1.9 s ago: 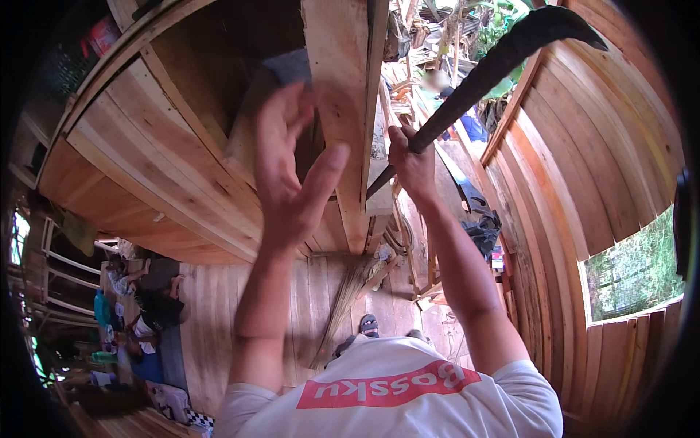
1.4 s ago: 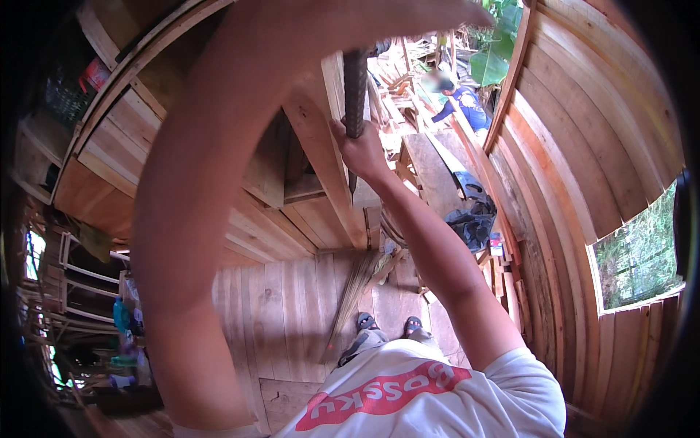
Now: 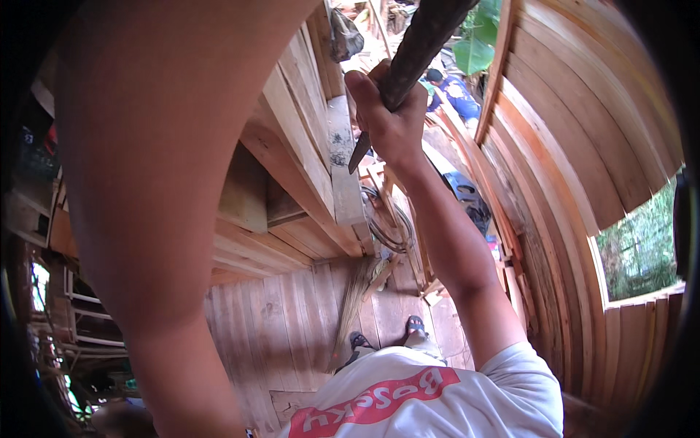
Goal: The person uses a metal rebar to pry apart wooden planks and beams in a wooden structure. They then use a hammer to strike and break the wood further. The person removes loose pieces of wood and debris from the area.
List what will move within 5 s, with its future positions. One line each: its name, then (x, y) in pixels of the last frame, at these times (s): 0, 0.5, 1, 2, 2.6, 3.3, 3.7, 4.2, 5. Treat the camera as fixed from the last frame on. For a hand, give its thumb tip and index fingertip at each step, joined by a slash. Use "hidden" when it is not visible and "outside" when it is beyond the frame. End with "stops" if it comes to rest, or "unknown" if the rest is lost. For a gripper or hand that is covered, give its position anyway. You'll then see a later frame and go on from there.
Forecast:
ribbed metal rebar crowbar: (407, 68) (294, 112) (263, 67) (375, 280) (380, 323) (311, 289) (287, 276) (235, 246) (309, 257)
long wooden siding plank: (287, 115) (287, 115) (287, 115) (287, 115) (287, 115) (287, 115) (287, 115) (287, 63) (278, 80)
left hand: (515, 1)/outside outside (288, 35)/(286, 23) (411, 384)/(429, 360) (364, 327)/(382, 328) (301, 270)/(317, 270) (282, 257)/(297, 258) (233, 231)/(248, 236) (298, 257)/(313, 258)
right hand: (348, 76)/(361, 101) (278, 131)/(288, 111) (261, 132)/(257, 119) (392, 320)/(392, 314) (401, 405)/(407, 402) (308, 354)/(316, 351) (272, 344)/(280, 342) (198, 311)/(205, 283) (300, 331)/(306, 327)

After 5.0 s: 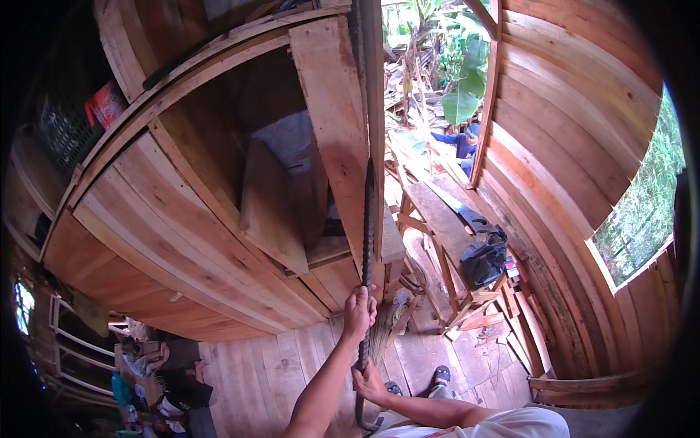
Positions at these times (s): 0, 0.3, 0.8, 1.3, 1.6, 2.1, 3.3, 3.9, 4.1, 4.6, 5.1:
ribbed metal rebar crowbar: (365, 290) (401, 286) (442, 266) (412, 277) (366, 283) (373, 290) (302, 264) (351, 280) (377, 284) (395, 295) (397, 271)
long wooden siding plank: (376, 109) (376, 109) (367, 122) (363, 122) (368, 120) (385, 121) (406, 145) (389, 131) (386, 113) (368, 57) (368, 57)
left hand: (363, 286)/(374, 288) (399, 282)/(409, 282) (441, 262)/(447, 261) (411, 275)/(420, 275) (364, 281)/(375, 284) (360, 308)/(352, 296) (280, 288)/(277, 285) (347, 319)/(341, 319) (385, 325)/(381, 323) (415, 352)/(415, 351) (413, 326)/(413, 324)
right hand: (353, 369)/(358, 365) (416, 359)/(419, 355) (483, 330)/(485, 327) (432, 351)/(438, 349) (355, 364)/(362, 363) (357, 363)/(360, 360) (242, 316)/(249, 310) (317, 338)/(320, 331) (360, 340)/(363, 340) (398, 365)/(407, 356) (395, 369)/(388, 366)

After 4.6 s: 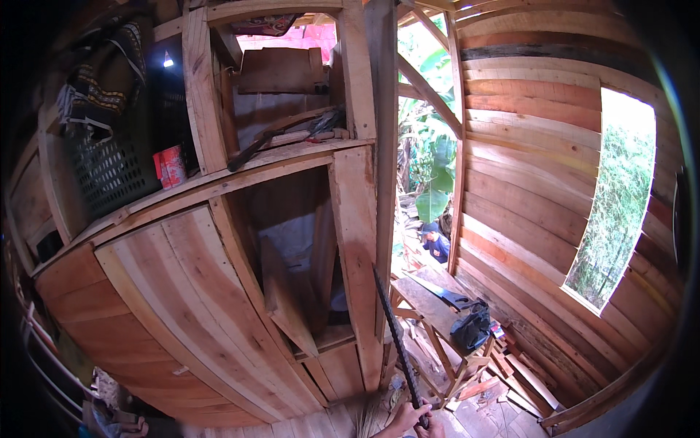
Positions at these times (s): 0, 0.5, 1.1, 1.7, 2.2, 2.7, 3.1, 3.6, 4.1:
ribbed metal rebar crowbar: (402, 361) (409, 332) (455, 216) (456, 195) (465, 196) (419, 194) (457, 196) (454, 192) (422, 201)
left hand: (428, 405)/(428, 405) (429, 370)/(428, 371) (481, 252)/(460, 234) (470, 219)/(450, 196) (483, 218)/(470, 194) (431, 217)/(405, 208) (470, 222)/(454, 207) (469, 209)/(450, 199) (444, 219)/(432, 217)
right hand: (416, 417)/(422, 409) (419, 411)/(411, 411) (470, 297)/(456, 313) (458, 269)/(445, 297) (463, 274)/(447, 291) (446, 265)/(446, 293) (463, 268)/(451, 291) (461, 260)/(455, 279) (441, 277)/(426, 293)

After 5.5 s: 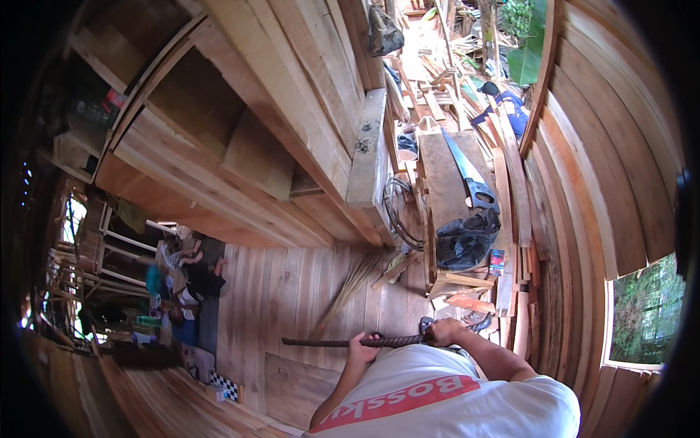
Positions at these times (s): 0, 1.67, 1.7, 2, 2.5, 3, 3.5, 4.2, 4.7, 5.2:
ribbed metal rebar crowbar: (372, 343) (400, 300) (400, 299) (384, 302) (403, 298) (366, 299) (363, 301) (431, 277) (473, 223) (475, 193)
left hand: (362, 332)/(366, 336) (402, 282)/(401, 287) (401, 284)/(400, 288) (382, 289)/(380, 293) (402, 283)/(400, 287) (375, 289)/(374, 297) (374, 305)/(376, 312) (436, 274)/(438, 277) (467, 261)/(471, 265) (359, 276)/(361, 275)
right hand: (432, 344)/(433, 335) (416, 355)/(425, 352) (417, 355)/(425, 352) (410, 359)/(416, 352) (427, 355)/(434, 348) (368, 365)/(379, 364) (353, 375)/(364, 376) (433, 357)/(441, 357) (490, 254)/(490, 258) (500, 240)/(503, 237)

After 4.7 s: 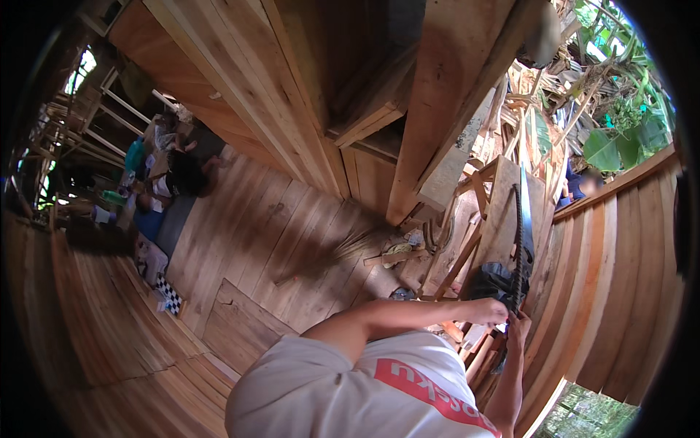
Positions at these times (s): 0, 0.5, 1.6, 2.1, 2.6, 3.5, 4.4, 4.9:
ribbed metal rebar crowbar: (517, 279) (525, 237) (513, 255) stops
wooden-handled claw hammer: hidden hidden (516, 224) (516, 224) (516, 224) (506, 228) (530, 248) (559, 311)
left hand: (504, 320)/(501, 322) (378, 269)/(377, 266) (496, 230)/(497, 209) (502, 236)/(502, 213) (505, 242)/(503, 217) (506, 243)/(504, 217) (506, 241)/(507, 218) (512, 239)/(511, 215)
right hand: (510, 311)/(509, 313) (517, 296)/(520, 293) (497, 295)/(499, 291) (506, 264)/(509, 260) (497, 240)/(498, 231) (493, 240)/(492, 235) (530, 254)/(530, 253) (561, 338)/(562, 340)

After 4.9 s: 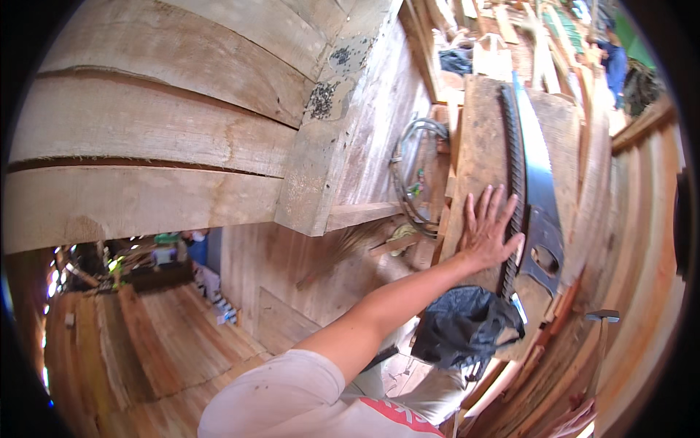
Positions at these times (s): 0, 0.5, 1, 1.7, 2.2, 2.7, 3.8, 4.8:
wooden-handled claw hammer: (597, 356) (385, 415) (258, 382) (300, 289) (313, 325) (309, 329) (317, 321) (319, 343)
left hand: (519, 237)/(512, 193) (370, 302)/(372, 275) (137, 264)/(110, 262) (57, 204)/(52, 194) (52, 188)/(48, 178) (51, 182)/(48, 171) (52, 179)/(48, 169) (56, 184)/(53, 172)
right hand: (589, 394)/(594, 392) (390, 406)/(413, 386) (291, 355)/(311, 341) (298, 258)/(307, 259) (314, 279)/(319, 283) (312, 288)/(316, 290) (324, 286)/(325, 284) (323, 307)/(321, 310)

